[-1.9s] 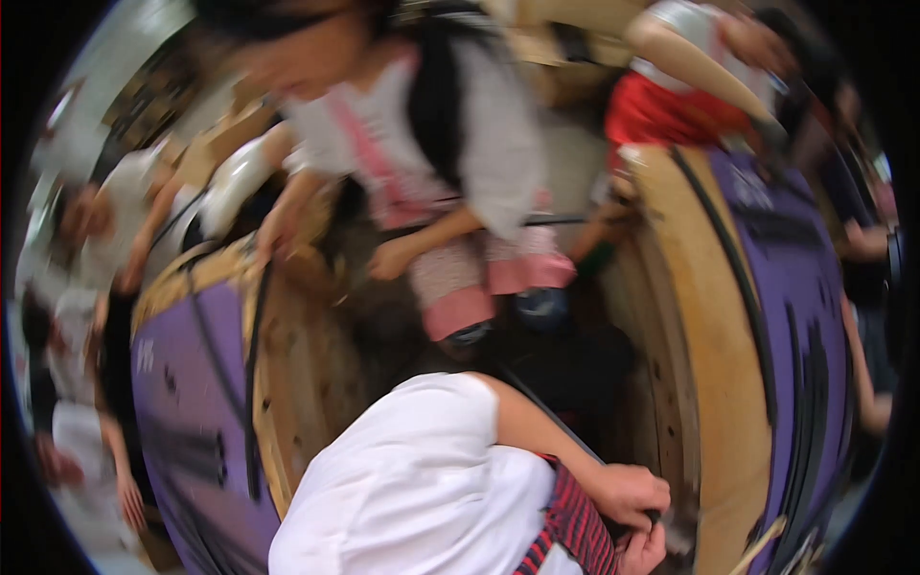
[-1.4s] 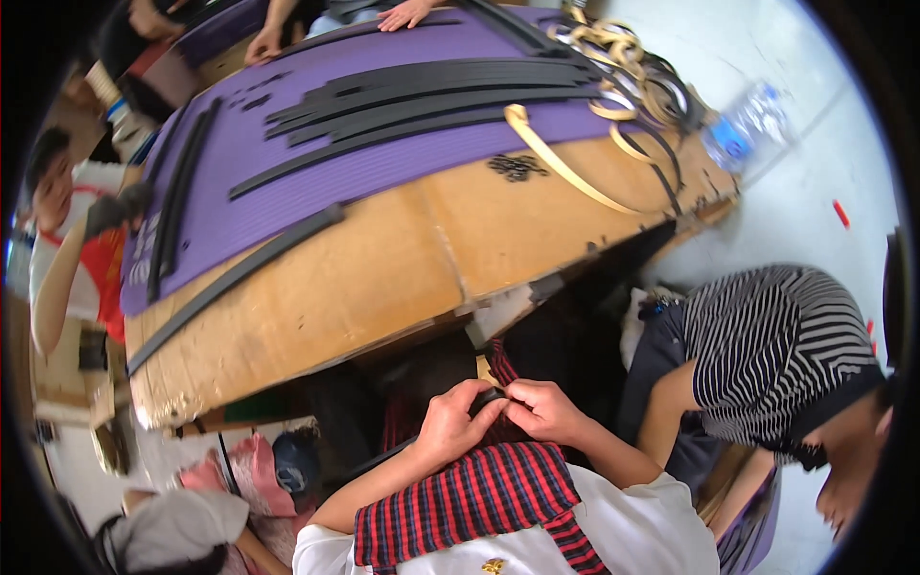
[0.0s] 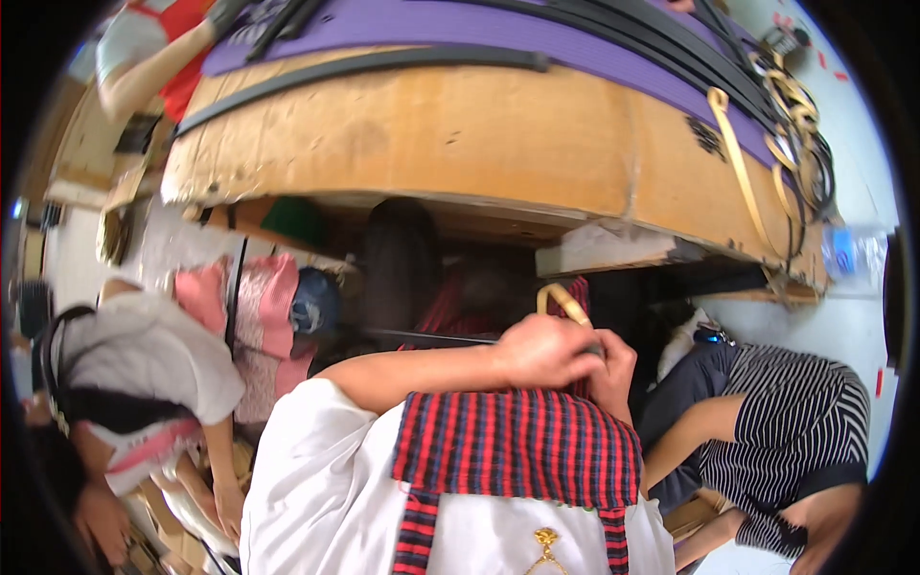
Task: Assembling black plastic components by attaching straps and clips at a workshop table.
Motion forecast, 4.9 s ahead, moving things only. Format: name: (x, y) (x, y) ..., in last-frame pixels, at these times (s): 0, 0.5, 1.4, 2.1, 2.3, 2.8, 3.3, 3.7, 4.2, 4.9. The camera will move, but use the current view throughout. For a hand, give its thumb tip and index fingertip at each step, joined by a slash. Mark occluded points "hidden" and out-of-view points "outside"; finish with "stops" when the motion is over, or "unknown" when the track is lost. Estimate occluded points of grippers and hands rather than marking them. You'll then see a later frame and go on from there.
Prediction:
black bar with end caps: (438, 339) (435, 340) (430, 340) (412, 332) (417, 334) (447, 295) (489, 131) (494, 127) (466, 127) (468, 130)
black foam tape strip with yellow backing: (561, 298) (533, 309) (537, 311) (564, 309) (583, 314) (676, 274) (663, 258) (665, 274) (663, 284) (661, 293)
left hand: (594, 366)/(589, 345) (607, 380)/(607, 349) (586, 356)/(580, 339) (559, 346)/(549, 336) (565, 344)/(552, 334) (628, 317)/(603, 293) (625, 168)/(628, 139) (624, 167)/(630, 140) (630, 165)/(622, 143) (637, 173)/(626, 152)
right hand: (590, 341)/(586, 341) (632, 343)/(625, 338) (606, 341)/(608, 331) (598, 336)/(597, 325) (605, 331)/(604, 318) (681, 294)/(690, 277) (706, 172)/(715, 163) (696, 171)/(706, 157) (690, 174)/(691, 161) (694, 178)/(694, 162)

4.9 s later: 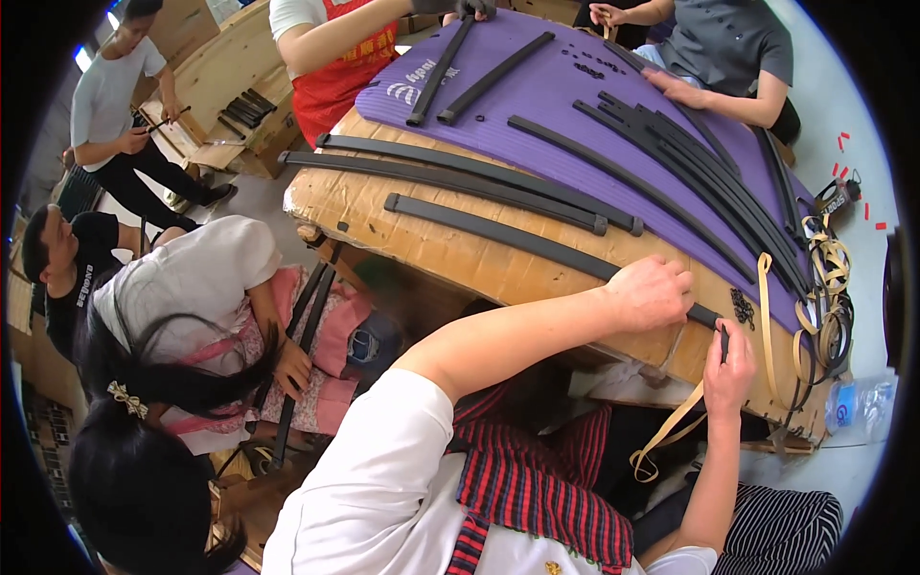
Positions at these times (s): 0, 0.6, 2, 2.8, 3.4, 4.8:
black bar with end caps: (561, 254) (575, 253) (568, 250) (564, 249) (567, 248) (584, 245)
black foam tape strip with yellow backing: (670, 424) (677, 418) (674, 414) (683, 410) (683, 400) (666, 409)
left hand: (678, 324)/(675, 304) (474, 225)/(469, 203) (392, 200)/(387, 185) (392, 198)/(390, 185) stops
right hand: (722, 335)/(725, 321) (725, 317)/(730, 308) (725, 318)/(729, 309) (730, 319)/(736, 312) (726, 317)/(733, 316) (713, 317)/(719, 315)

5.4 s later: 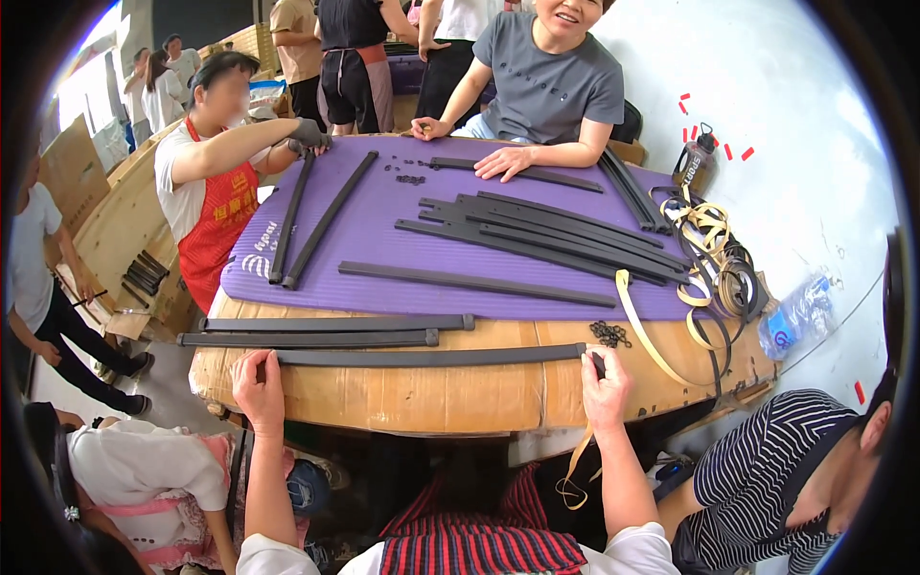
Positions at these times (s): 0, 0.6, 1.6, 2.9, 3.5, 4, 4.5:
black foam tape strip with yellow backing: (576, 457) (593, 418) (582, 454) (582, 448) (593, 410) (585, 443) (584, 454)
right hand: (588, 357)/(592, 355) (624, 347)/(633, 333) (589, 359)/(595, 350) (592, 355)/(598, 345) (591, 345)/(597, 336) (593, 346)/(596, 338) (592, 353)/(595, 347)

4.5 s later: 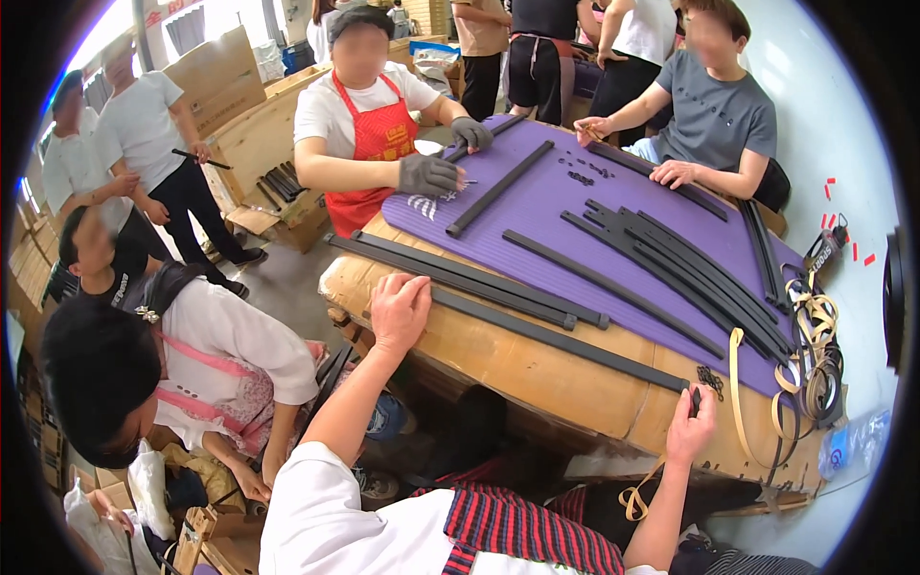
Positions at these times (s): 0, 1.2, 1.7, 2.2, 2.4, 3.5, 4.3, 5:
black bar with end caps: (553, 339) (553, 339) (553, 339) (572, 344) (573, 345) (577, 347) stops
black bar with end caps: (499, 187) (519, 178) (496, 166) (571, 160) stops
left hand: (427, 289)/(427, 283) (481, 215)/(466, 215) (476, 221)/(461, 220) (510, 343)/(515, 330) (510, 338)/(515, 325) (509, 337)/(516, 320) stops

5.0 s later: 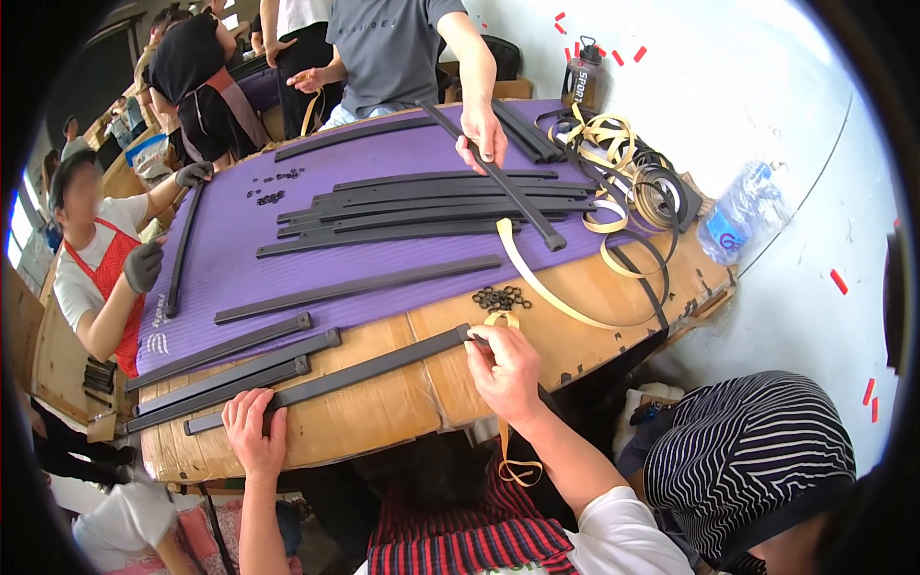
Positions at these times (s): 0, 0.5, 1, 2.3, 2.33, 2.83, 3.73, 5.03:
left hand: (278, 412)/(268, 395) (280, 414)/(269, 398) (282, 407)/(272, 391) (288, 405)/(277, 390) (288, 405)/(277, 390) (292, 403)/(280, 388) (290, 404)/(279, 389) (311, 401)/(300, 382)

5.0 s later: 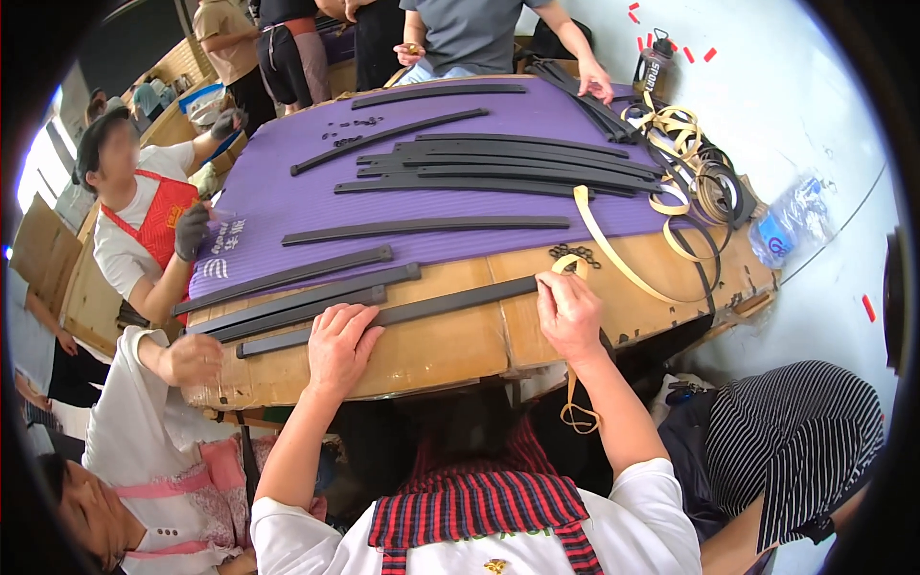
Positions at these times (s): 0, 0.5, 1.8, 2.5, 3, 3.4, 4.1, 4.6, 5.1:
black bar with end caps: (395, 313) (400, 310) (408, 301) (410, 237) (409, 205) stops
plain flat black bar: (424, 224) (424, 224) (439, 199) (435, 461) (409, 431) (464, 456) (515, 442) (524, 449) (537, 434)
black foam tape strip with yellow backing: (571, 391) (573, 384) (547, 393) (524, 349) (526, 297) (580, 316) (661, 454) (622, 453) (591, 451)
small black foam piece: hidden hidden hidden hidden hidden hidden hidden (567, 454) (543, 463)
left hand: (378, 331)/(371, 311) (385, 327)/(381, 309) (468, 209)/(473, 174) (417, 480)/(412, 441) (400, 458)/(393, 424) (456, 472)/(461, 446) (503, 460)/(500, 446) (503, 460)/(509, 446) (529, 465)/(542, 458)
right hand: (544, 285)/(544, 279) (546, 281)/(546, 275) (466, 313)/(456, 298) (440, 248)/(443, 236) (448, 216)/(452, 199) (586, 400)/(585, 382) (707, 449)/(709, 434) (564, 462)/(554, 458) (545, 473)/(534, 455)

